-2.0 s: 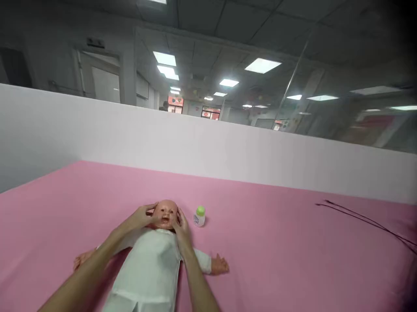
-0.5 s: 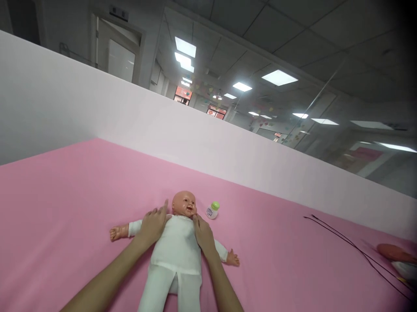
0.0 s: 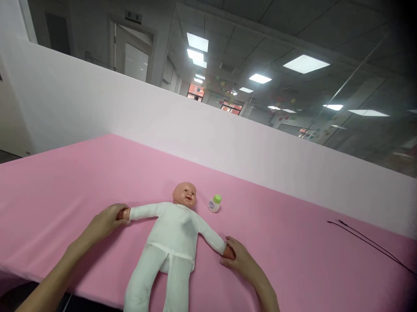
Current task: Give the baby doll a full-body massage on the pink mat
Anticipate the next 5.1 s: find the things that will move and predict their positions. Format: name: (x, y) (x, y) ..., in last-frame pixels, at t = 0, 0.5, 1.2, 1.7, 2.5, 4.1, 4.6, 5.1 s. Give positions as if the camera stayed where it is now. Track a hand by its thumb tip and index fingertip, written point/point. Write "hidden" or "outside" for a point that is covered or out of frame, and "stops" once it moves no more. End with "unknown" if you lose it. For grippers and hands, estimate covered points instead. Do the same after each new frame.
baby doll in white outfit: (173, 234) (175, 232) (174, 232) (174, 235) (174, 234) (174, 233) (176, 230) (180, 217)
left hand: (127, 219)/(128, 217) (162, 197)/(163, 193) (153, 191)/(155, 201) (159, 211)/(173, 212) (160, 210)/(173, 211) (149, 203)/(160, 196) (161, 206)/(171, 208) (169, 197)/(178, 189)
right hand: (222, 257)/(224, 244) (220, 216)/(225, 207) (218, 212)/(211, 212) (199, 229)/(190, 223) (196, 228)/(190, 223) (223, 223)/(226, 220) (205, 224)/(196, 218) (209, 212)/(205, 208)

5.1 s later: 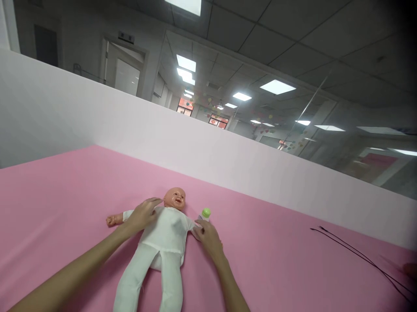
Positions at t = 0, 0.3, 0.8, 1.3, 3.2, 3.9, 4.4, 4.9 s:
left hand: (155, 213)/(165, 203) (194, 201)/(198, 207) (196, 207)/(209, 225) (177, 207)/(193, 214) (165, 217)/(166, 209) (140, 220)/(144, 211) (125, 213)/(123, 209) (133, 241)/(138, 243)
right hand: (197, 226)/(193, 222) (210, 216)/(209, 207) (190, 217)/(195, 203) (189, 215)/(193, 204) (183, 227)/(188, 218) (198, 234)/(197, 228) (209, 233)/(212, 233) (191, 257)/(181, 257)

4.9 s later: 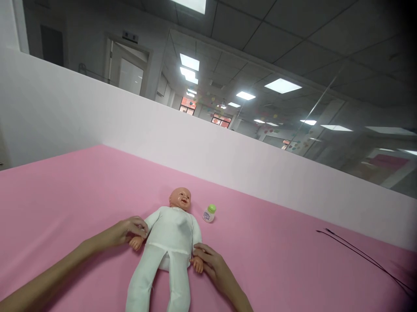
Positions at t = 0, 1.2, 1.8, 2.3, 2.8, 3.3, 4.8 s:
left hand: (143, 241)/(147, 243) (148, 233)/(155, 229) (153, 207)/(153, 207) (153, 219)/(155, 218) (154, 206)/(155, 206) (141, 209)/(141, 200) (175, 234)/(180, 218)
right hand: (200, 259)/(190, 258) (196, 250)/(194, 245) (199, 219)/(197, 215) (199, 230)/(197, 223) (200, 218)/(197, 213) (205, 235)/(206, 225) (174, 235)/(177, 219)

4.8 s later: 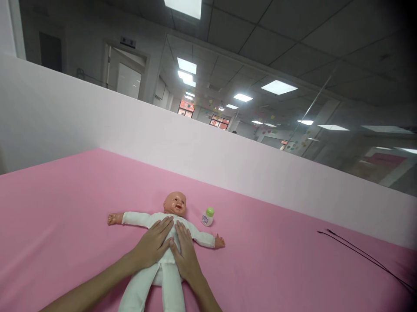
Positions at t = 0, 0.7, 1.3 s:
left hand: (172, 239)/(177, 222) (175, 253)/(179, 230) (165, 261)/(165, 236)
right hand: (171, 240)/(175, 223) (172, 254)/(174, 231) (174, 257)/(179, 235)

